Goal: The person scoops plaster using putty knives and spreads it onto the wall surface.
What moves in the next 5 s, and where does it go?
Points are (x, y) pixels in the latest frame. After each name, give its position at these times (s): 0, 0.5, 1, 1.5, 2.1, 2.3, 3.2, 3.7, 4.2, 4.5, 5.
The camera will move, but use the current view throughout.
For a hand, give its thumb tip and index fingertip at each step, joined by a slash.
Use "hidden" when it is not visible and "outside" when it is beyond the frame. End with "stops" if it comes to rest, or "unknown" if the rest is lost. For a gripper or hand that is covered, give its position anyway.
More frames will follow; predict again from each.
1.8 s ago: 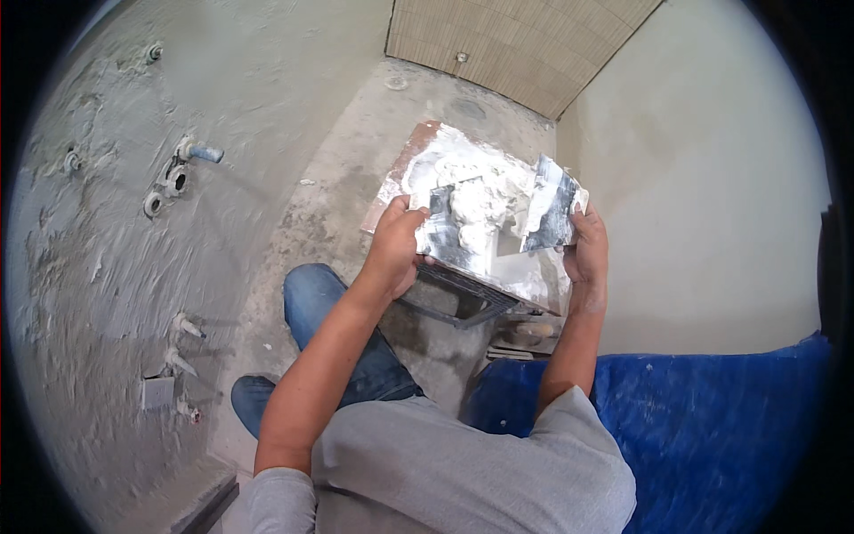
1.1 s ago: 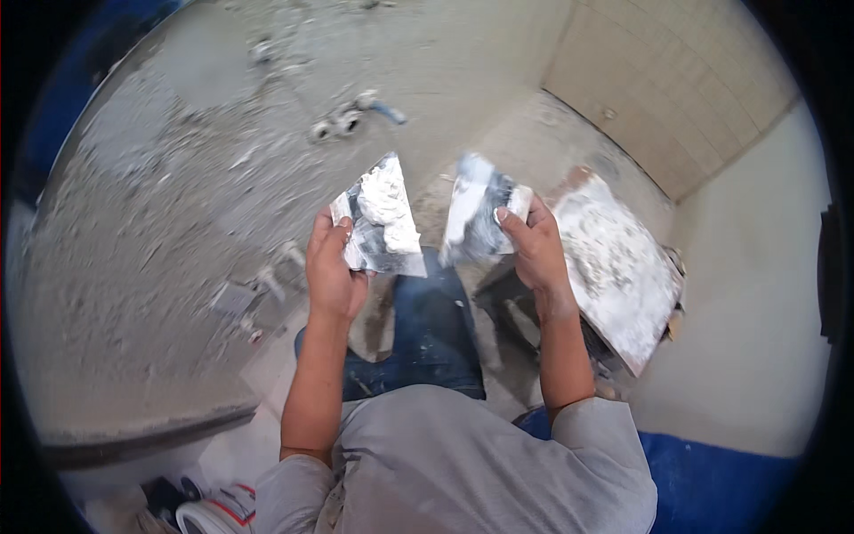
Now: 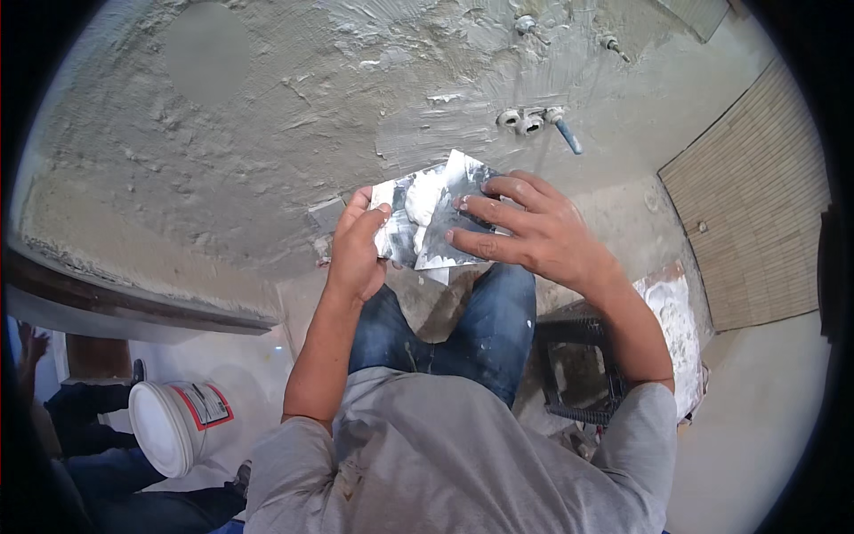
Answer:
wide metal putty knife: (407, 216) (359, 191) (354, 253) (354, 266) (334, 268) (333, 272) (325, 276) (332, 276) (333, 279) (335, 272) (384, 227)
wide metal putty knife: (458, 214) (495, 199) (513, 98) (454, 100) (404, 59) (472, 106) (449, 24) (523, 90) (466, 48) (383, 84) (426, 255)
left hand: (384, 201)/(390, 186) (331, 197)/(333, 178) (328, 252)/(330, 232) (330, 265)/(333, 246) (309, 272)/(312, 249) (310, 273)/(313, 248) (300, 279)/(303, 256) (307, 278)/(310, 258) (309, 281)/(311, 261) (311, 275)/(312, 254) (357, 237)/(358, 224)
right hand: (496, 243)/(459, 236) (508, 208)/(495, 184) (517, 125)/(522, 98) (468, 132)/(475, 99) (396, 90)/(421, 59) (465, 116)/(481, 92) (439, 60)/(448, 16) (505, 92)/(528, 80) (452, 71)/(479, 35) (380, 106)/(374, 66) (431, 267)/(424, 245)

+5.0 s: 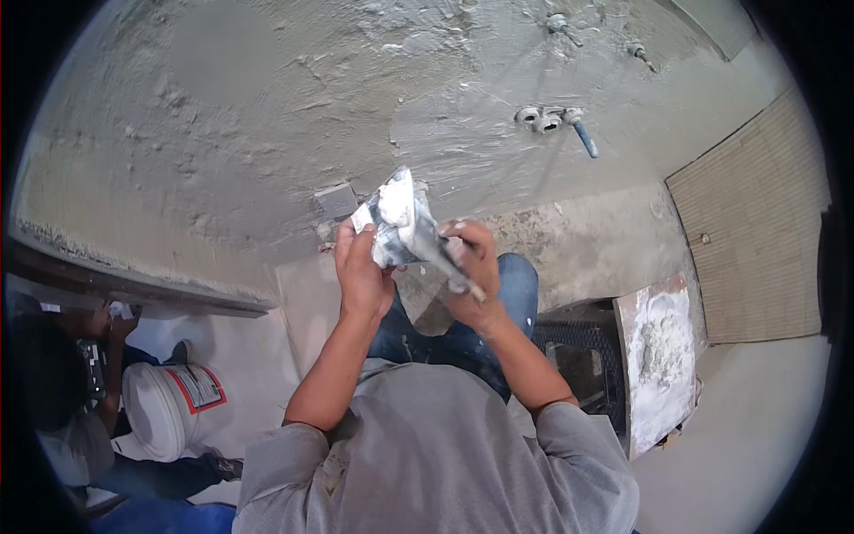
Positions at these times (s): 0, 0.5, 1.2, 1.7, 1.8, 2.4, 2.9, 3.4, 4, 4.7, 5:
wide metal putty knife: (394, 218) (385, 227) (381, 180) (341, 224) (342, 232) (349, 244) (343, 246) (340, 249) (325, 252) (323, 257) (316, 260)
wide metal putty knife: (438, 251) (459, 228) (456, 217) (571, 106) (585, 86) (577, 65) (571, 74) (559, 95) (516, 119) (512, 122) (413, 113)
left hand: (365, 226)/(366, 212) (355, 213)/(362, 197) (346, 180)/(345, 164) (311, 226)/(314, 206) (312, 234)/(314, 214) (320, 246)/(322, 226) (316, 248)/(318, 227) (312, 252)/(314, 229) (298, 256)/(300, 231) (293, 262)/(295, 238) (288, 266)/(291, 242)
right hand: (441, 263)/(437, 241) (501, 245)/(464, 233) (493, 241)/(456, 224) (563, 122)/(572, 107) (573, 100)/(590, 84) (553, 93)/(578, 71) (546, 98)/(572, 73) (541, 106)/(568, 81) (499, 124)/(521, 97) (491, 134)/(515, 125) (403, 138)/(432, 111)

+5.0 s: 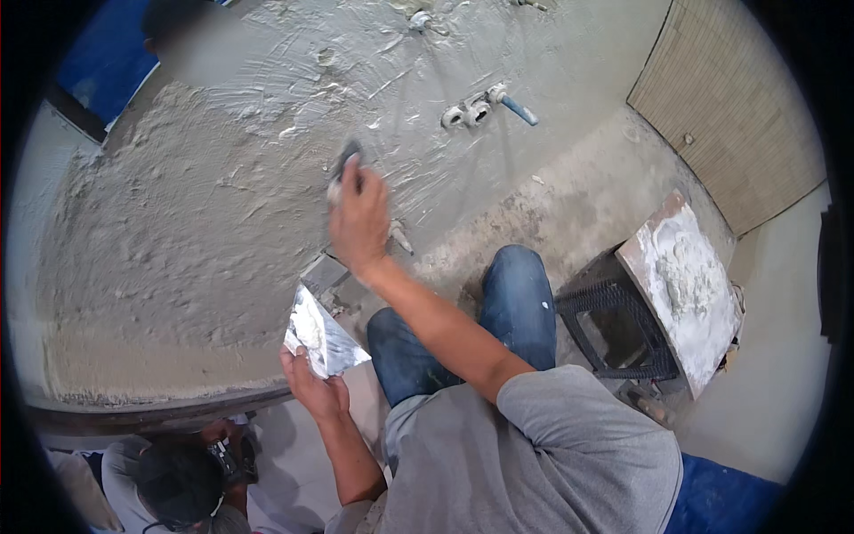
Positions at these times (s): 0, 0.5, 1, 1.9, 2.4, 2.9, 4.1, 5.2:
wide metal putty knife: (322, 335) (319, 336) (349, 313) (388, 278) (392, 276) (364, 274) (354, 315) (361, 314)
wide metal putty knife: (346, 171) (399, 167) (403, 238) (430, 262) (427, 257) (484, 145) outside outside
left hand: (300, 350)/(295, 328) (296, 350)/(291, 328) (326, 325)/(323, 308) (359, 273)/(363, 257) (363, 267)/(366, 248) (334, 283)/(333, 262) (329, 323)/(328, 305) (335, 321)/(335, 302)
right hand: (349, 196)/(361, 161) (374, 193)/(399, 168) (417, 256)/(405, 237) (477, 278)/(439, 284) (476, 270)/(437, 281) (507, 148)/(490, 129) (489, 15)/outside outside

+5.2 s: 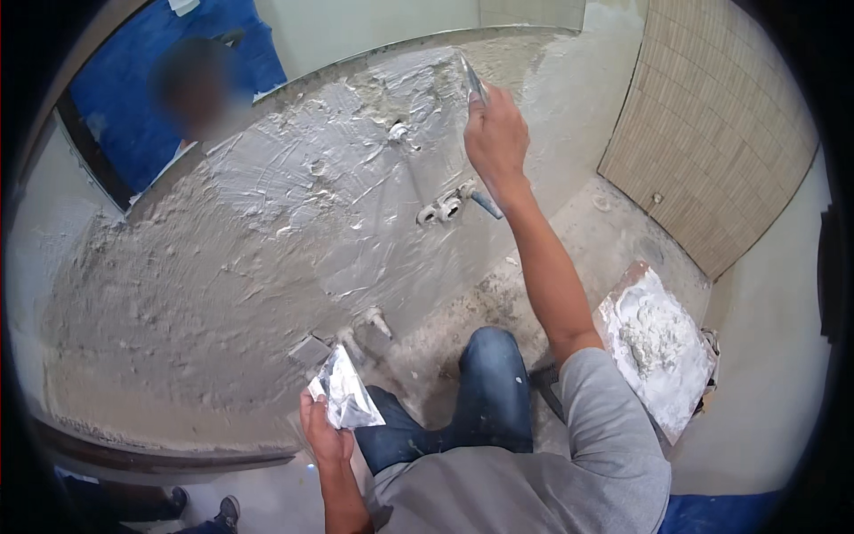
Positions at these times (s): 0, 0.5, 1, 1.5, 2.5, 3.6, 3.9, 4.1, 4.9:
wide metal putty knife: (344, 391) (352, 388) (377, 363) (379, 350) (351, 380) (356, 396) (358, 395) (360, 394) (367, 390)
wide metal putty knife: (474, 81) (480, 95) (486, 179) (438, 328) (495, 151) (488, 116) (435, 114) (484, 114) (430, 175)
left hand: (320, 396)/(321, 380) (329, 394)/(330, 378) (351, 368)/(349, 350) (353, 357)/(355, 340) (324, 385)/(323, 363) (332, 401)/(332, 383) (334, 400)/(334, 380) (337, 400)/(336, 378) (344, 396)/(342, 374)
right hand: (476, 104)/(478, 87) (471, 102)/(484, 95) (494, 194)/(488, 180) (463, 336)/(435, 332) (502, 166)/(496, 165) (478, 129)/(485, 115) (445, 136)/(449, 113) (473, 131)/(480, 108) (441, 197)/(444, 169)

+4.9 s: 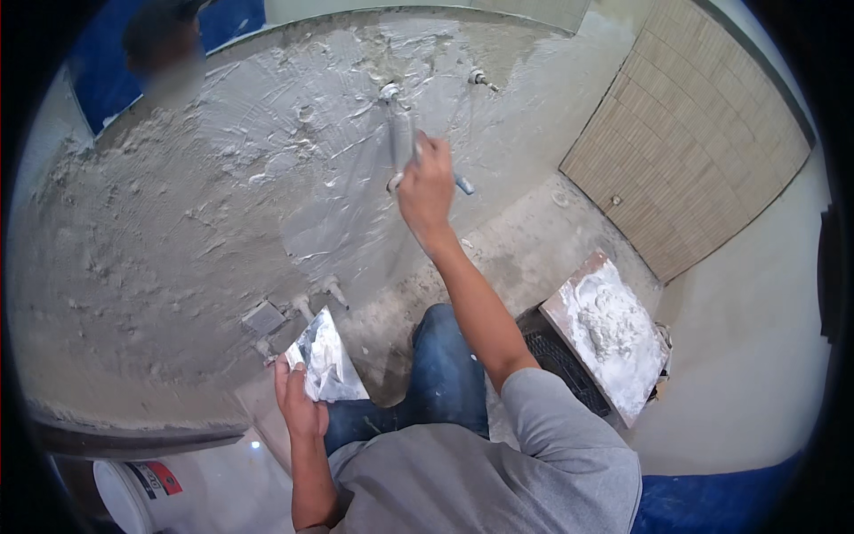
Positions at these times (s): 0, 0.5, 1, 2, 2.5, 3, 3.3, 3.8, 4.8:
wide metal putty knife: (326, 360) (339, 315) (340, 333) (336, 326) (338, 319) (342, 326) (326, 321) (305, 351) (313, 361)
wide metal putty knife: (410, 142) (384, 342) (383, 327) (405, 281) (398, 300) (377, 321) (398, 320) (485, 149) (460, 99)
left hand: (302, 366)/(300, 343) (322, 329)/(320, 313) (311, 327)/(313, 309) (310, 330)/(306, 316) (309, 327)/(308, 312) (314, 321)/(318, 305) (297, 323)/(299, 307) (283, 357)/(285, 339) (290, 367)/(289, 348)
right hand: (418, 165)/(425, 138) (400, 353)/(384, 347) (427, 338)/(390, 347) (426, 283)/(407, 280) (434, 306)/(396, 296) (420, 326)/(375, 334) (434, 321)/(402, 315) (488, 170)/(486, 150) (458, 113)/(463, 81)

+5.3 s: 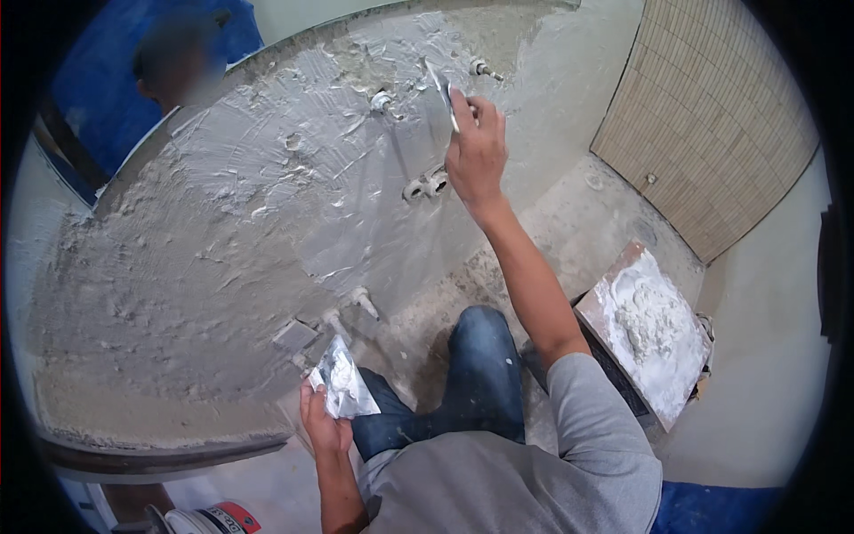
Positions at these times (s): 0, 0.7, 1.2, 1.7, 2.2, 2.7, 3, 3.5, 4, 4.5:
wide metal putty knife: (343, 382) (355, 380) (358, 365) (351, 325) (356, 337) (348, 324) (318, 333) (328, 365) (335, 372) (331, 375)
wide metal putty knife: (443, 93) (444, 88) (402, 199) (394, 337) (407, 331) (409, 320) (441, 282) (445, 73) (444, 82) (417, 149)
left hand: (321, 388)/(320, 367) (330, 385)/(331, 366) (333, 372)/(331, 353) (337, 344)/(332, 328) (328, 336)/(326, 321) (317, 325)/(313, 309) (293, 346)/(291, 329) (307, 375)/(302, 359) (312, 380)/(308, 364) (308, 384)/(304, 369)
right hand: (461, 129)/(455, 91) (456, 126)/(452, 87) (423, 219)/(409, 188) (430, 353)/(395, 346) (453, 337)/(409, 352) (452, 331)/(410, 337) (461, 282)/(440, 266) (451, 109)/(450, 74) (452, 121)/(450, 82) (425, 174)/(404, 141)

